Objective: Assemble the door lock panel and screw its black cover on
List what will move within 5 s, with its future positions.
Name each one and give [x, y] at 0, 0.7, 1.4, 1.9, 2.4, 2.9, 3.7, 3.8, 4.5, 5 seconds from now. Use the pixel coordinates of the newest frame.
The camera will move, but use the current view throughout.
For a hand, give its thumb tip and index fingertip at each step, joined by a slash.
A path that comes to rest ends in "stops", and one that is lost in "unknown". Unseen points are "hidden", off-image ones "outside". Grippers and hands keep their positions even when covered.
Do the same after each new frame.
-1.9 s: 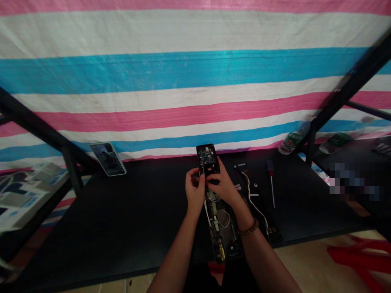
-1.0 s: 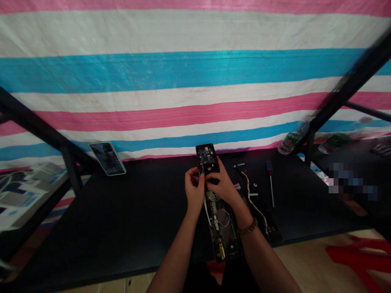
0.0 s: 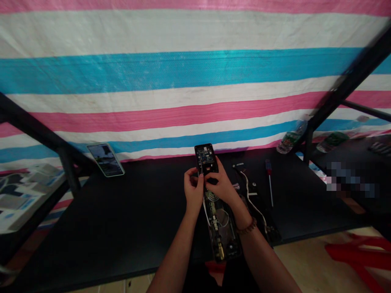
right hand: [205, 182]/[203, 182] [205, 182]/[202, 181] [205, 182]/[202, 182] [204, 182]/[202, 182] [204, 182]/[201, 182] [204, 182]/[201, 182] [205, 182]/[200, 175] [205, 182]/[201, 175] [204, 181]/[215, 155] [204, 181]/[214, 155]

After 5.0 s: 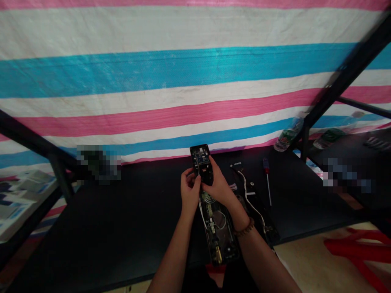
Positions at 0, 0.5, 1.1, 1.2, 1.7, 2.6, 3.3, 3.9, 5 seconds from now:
left hand: [200, 176]/[194, 170] [201, 177]/[194, 171] [200, 177]/[193, 170] [200, 177]/[193, 171] [192, 174]/[186, 171] [194, 179]/[191, 174] [201, 175]/[195, 166] [198, 175]/[195, 166] [204, 177]/[197, 167]
right hand: [201, 183]/[210, 156] [201, 182]/[209, 156] [202, 182]/[197, 169] [202, 181]/[196, 172] [202, 179]/[198, 166] [205, 174]/[201, 171] [202, 163]/[198, 164] [198, 164]/[196, 166] [200, 166]/[198, 166]

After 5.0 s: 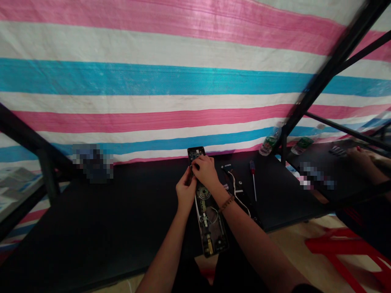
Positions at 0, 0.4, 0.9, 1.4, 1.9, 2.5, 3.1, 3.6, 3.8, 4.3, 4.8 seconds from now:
white cable with connectors: [235, 194] [235, 194] [235, 194] [235, 194] [234, 195] [233, 194] [231, 195] [225, 197] [224, 196] [221, 191] [225, 192]
left hand: [198, 174]/[191, 166] [197, 174]/[191, 166] [196, 174]/[190, 167] [191, 172]/[191, 169] [190, 172]/[195, 175] [192, 170]/[202, 170] [195, 172]/[201, 171] stops
right hand: [194, 165]/[192, 166] [193, 165]/[191, 166] [223, 186]/[221, 187] [238, 183]/[236, 182] [223, 166]/[223, 167] [205, 161]/[205, 164] [205, 164]/[204, 166] [206, 164]/[205, 167] [205, 164]/[205, 168] [204, 165]/[203, 167] [203, 163]/[202, 165]

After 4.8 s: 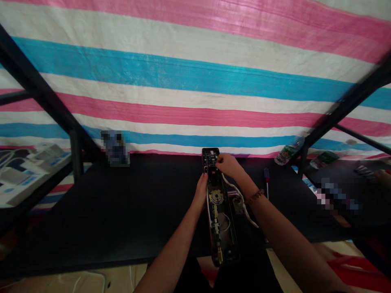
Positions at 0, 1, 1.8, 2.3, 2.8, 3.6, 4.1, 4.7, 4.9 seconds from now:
white cable with connectors: [241, 197] [228, 178] [247, 190] stops
right hand: [218, 164]/[216, 165] [216, 164]/[211, 164] [242, 193]/[236, 187] [241, 197]/[237, 196] [259, 215]/[257, 212] [218, 198]/[213, 192] [217, 197]/[213, 192] [220, 198]/[214, 193] [220, 200]/[215, 193]

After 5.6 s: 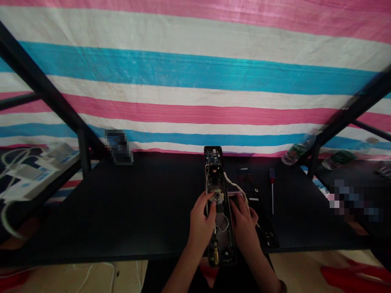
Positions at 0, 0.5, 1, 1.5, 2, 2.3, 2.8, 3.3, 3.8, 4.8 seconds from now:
white cable with connectors: [243, 194] [243, 194] [243, 194] [243, 194] [243, 194] [243, 194] [243, 194] [243, 194] [243, 194] [245, 182]
small square metal plate: hidden hidden hidden [237, 205] [219, 198] [217, 198] [217, 200] [216, 198] [218, 199] [219, 198]
left hand: [213, 202]/[216, 195] [208, 203]/[203, 192] stops
right hand: [235, 212]/[229, 200] [239, 203]/[234, 192] [239, 205]/[234, 197] [238, 207]/[233, 203] [222, 196]/[221, 191] [217, 194]/[216, 189] [217, 197]/[216, 192] [218, 199]/[215, 190] [230, 201]/[227, 192] [239, 196]/[238, 182]

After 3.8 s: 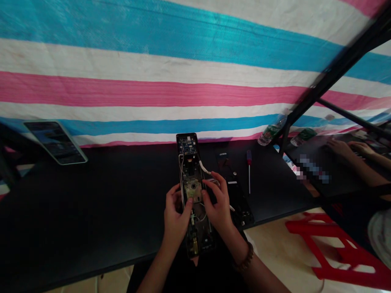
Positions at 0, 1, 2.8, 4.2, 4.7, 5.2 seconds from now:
black cover plate: [235, 189] [235, 189] [235, 189] hidden hidden [195, 201]
white cable with connectors: [215, 180] [215, 176] [173, 200] hidden hidden [201, 213]
left hand: [191, 197]/[181, 186] [192, 197]/[181, 186] [156, 220]/[164, 209] unknown
right hand: [207, 192]/[203, 183] [216, 185]/[215, 171] [245, 212]/[242, 215] unknown

